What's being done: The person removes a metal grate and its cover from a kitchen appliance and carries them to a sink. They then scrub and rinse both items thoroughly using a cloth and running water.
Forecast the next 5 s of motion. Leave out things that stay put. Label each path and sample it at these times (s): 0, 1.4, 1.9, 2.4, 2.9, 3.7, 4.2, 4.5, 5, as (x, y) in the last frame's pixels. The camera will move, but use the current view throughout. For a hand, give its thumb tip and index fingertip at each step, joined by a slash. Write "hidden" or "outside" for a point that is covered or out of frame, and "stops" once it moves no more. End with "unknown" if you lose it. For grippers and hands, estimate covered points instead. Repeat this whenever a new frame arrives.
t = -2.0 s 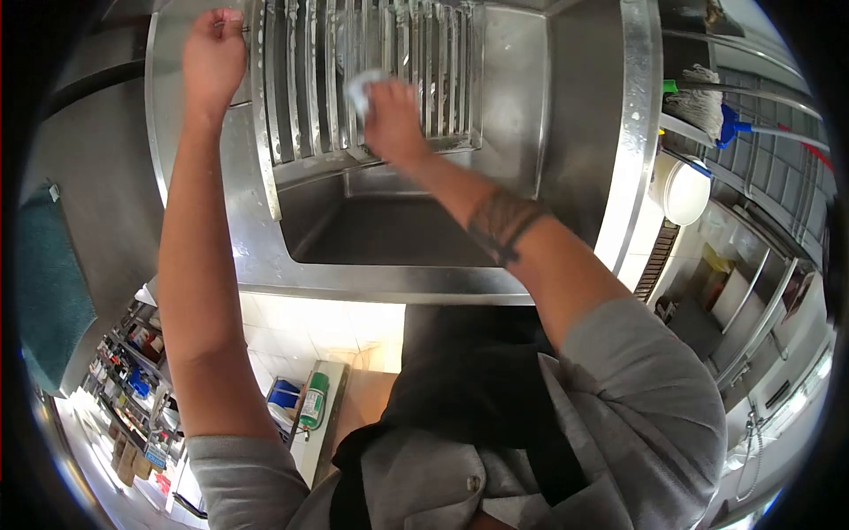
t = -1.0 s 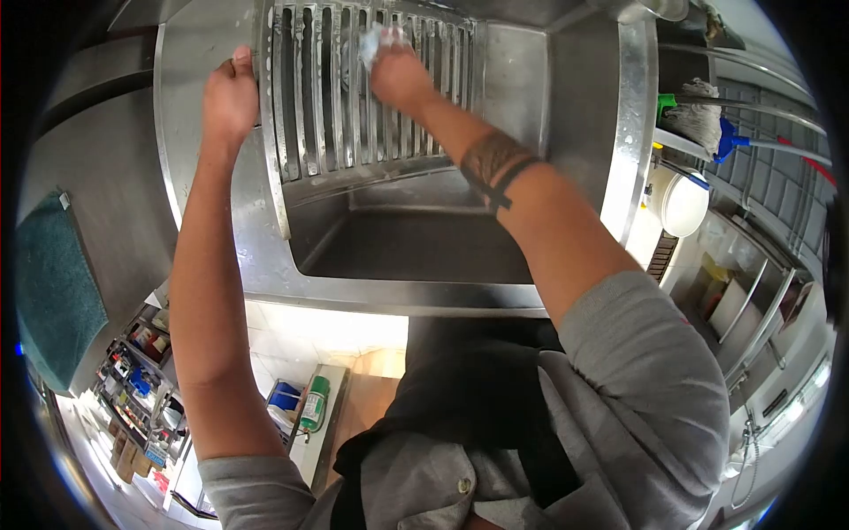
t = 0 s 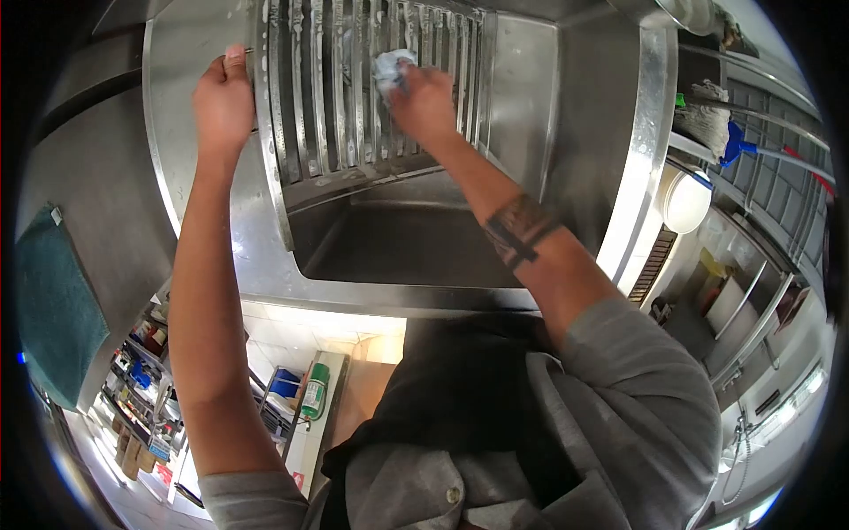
light blue cloth: (391, 69) (386, 23) (388, 30) (392, 73) (391, 123) (354, 143) (356, 152) (351, 125) (370, 39)
left hand: (235, 45)/(242, 67) (238, 45)/(245, 72) (240, 44)/(245, 67) (239, 40)/(241, 58) (237, 38)/(247, 63) (240, 38)/(248, 51) (241, 39)/(245, 54) stops
right hand: (404, 94)/(408, 76) (400, 54)/(400, 41) (395, 55)/(394, 33) (406, 85)/(402, 65) (407, 120)/(405, 101) (367, 139)/(362, 126) (364, 149)/(357, 132) (360, 124)/(359, 108) (382, 34)/(376, 19)

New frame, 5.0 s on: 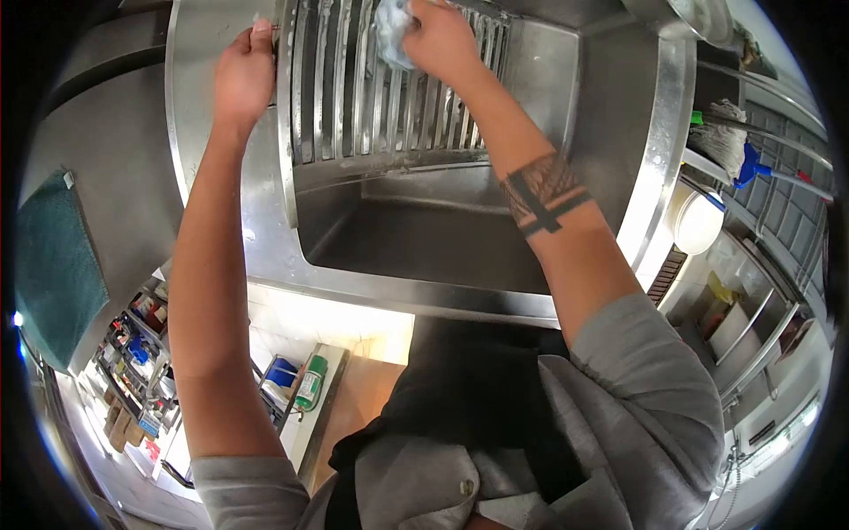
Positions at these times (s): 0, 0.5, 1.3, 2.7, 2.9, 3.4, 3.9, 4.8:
light blue cloth: (393, 32) (388, 104) (389, 69) (360, 48) (363, 40) (366, 25) (368, 50) (362, 114)
left hand: (262, 20)/(263, 34) (267, 20)/(267, 33) (270, 21)/(266, 35) (265, 24)/(273, 41) (265, 20)/(273, 39) (267, 20)/(273, 45) (267, 19)/(273, 51) (259, 15)/(273, 53)
right hand: (404, 28)/(400, 13) (394, 115)/(380, 97) (395, 97)/(383, 77) (373, 62)/(362, 51) (369, 66)/(361, 47) (369, 54)/(360, 41) (377, 65)/(357, 47) (359, 117)/(347, 107)

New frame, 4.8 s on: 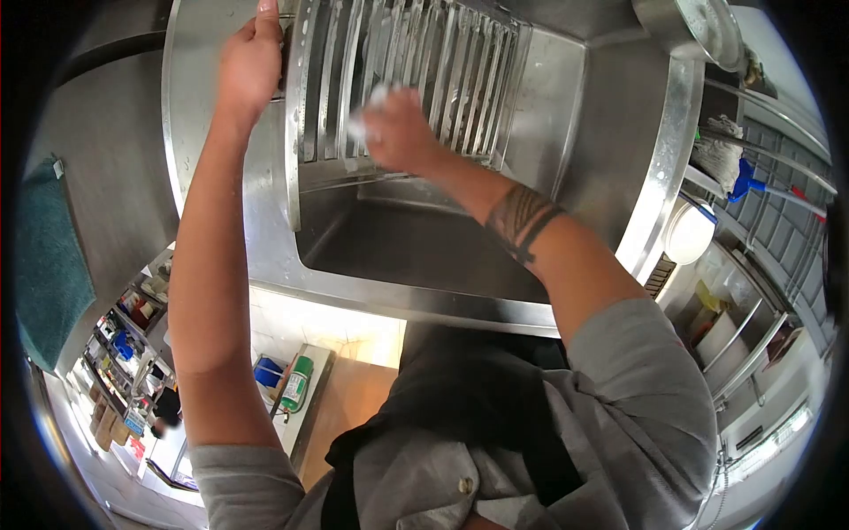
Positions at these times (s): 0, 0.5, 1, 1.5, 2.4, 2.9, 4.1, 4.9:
light blue cloth: (367, 114) (364, 140) (359, 9) outside (503, 19) (490, 152) (500, 105) (492, 94)
left hand: (271, 0)/(281, 43) outside/(276, 43) (277, 1)/(276, 23) outside/(280, 42) outside/(284, 40) outside/(284, 26) (280, 1)/(286, 41) (278, 3)/(289, 38)
right hand: (364, 117)/(352, 105) (377, 135)/(354, 122) (361, 37)/(346, 18) (432, 4)/outside (493, 30)/(495, 25) (497, 135)/(503, 134) (495, 112)/(497, 102) (501, 102)/(500, 89)

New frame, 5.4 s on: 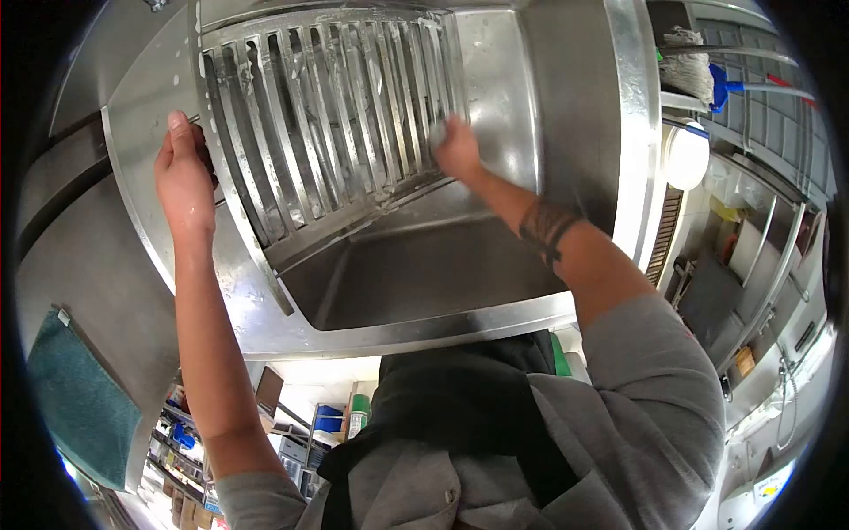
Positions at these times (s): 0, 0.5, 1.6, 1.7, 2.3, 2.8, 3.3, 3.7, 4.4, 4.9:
light blue cloth: (439, 134) (415, 108) (394, 46) (408, 124) (390, 46) (384, 69) (390, 110) (379, 30) (387, 59) (392, 91)
right hand: (441, 134)/(439, 117) (429, 108)/(422, 102) (403, 64)/(402, 47) (414, 126)/(410, 105) (404, 52)/(399, 38) (390, 79)/(387, 59) (398, 110)/(392, 90) (402, 22)/(409, 5) (400, 82)/(386, 63) (404, 113)/(392, 97)

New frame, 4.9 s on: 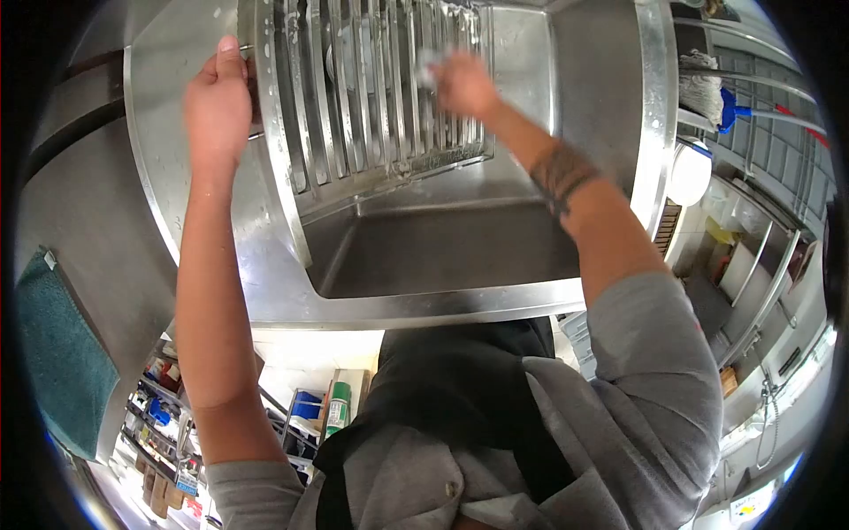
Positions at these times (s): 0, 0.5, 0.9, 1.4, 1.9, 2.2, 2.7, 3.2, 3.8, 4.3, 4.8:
light blue cloth: (428, 68) (433, 61) (436, 37) (423, 14) (425, 13) (455, 91) (421, 110) (387, 131) (376, 47) (355, 0) (342, 1)
right hand: (437, 90)/(427, 73) (438, 81)/(430, 62) (435, 59)/(433, 50) (425, 35)/(428, 25) (425, 38)/(429, 32) (476, 102)/(469, 86) unknown

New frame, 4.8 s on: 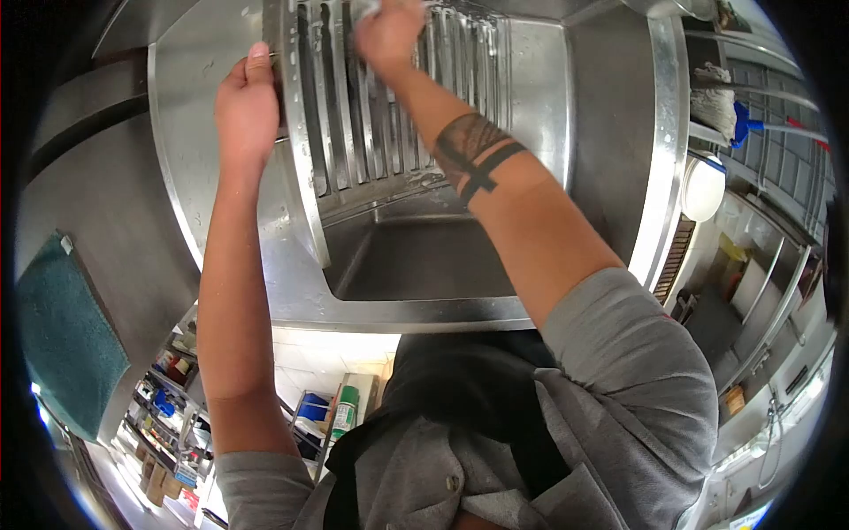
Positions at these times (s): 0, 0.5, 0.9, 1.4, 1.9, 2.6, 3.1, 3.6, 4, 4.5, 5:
slotted metal grate: (391, 101) (402, 100) (397, 97) (400, 95) (391, 98) (397, 105) (400, 114) (403, 115) (399, 115) (399, 109) (399, 118)
light blue cloth: (365, 12) (413, 3) (478, 21) outside outside (502, 56) (513, 161) (337, 237) (451, 193) (360, 195) (349, 64)
left hand: (261, 46)/(275, 75) (262, 45)/(275, 74) (262, 44)/(276, 64) (260, 55)/(269, 77) (258, 66)/(262, 84) stops
right hand: (367, 18)/(371, 3) (410, 19)/(414, 8) (466, 31)/(476, 22) (310, 0)/outside (416, 11)/outside (498, 66)/(504, 65) (518, 170)/(518, 159) (348, 251)/(333, 248) (466, 203)/(444, 186) (381, 202)/(351, 199) (359, 91)/(350, 64)

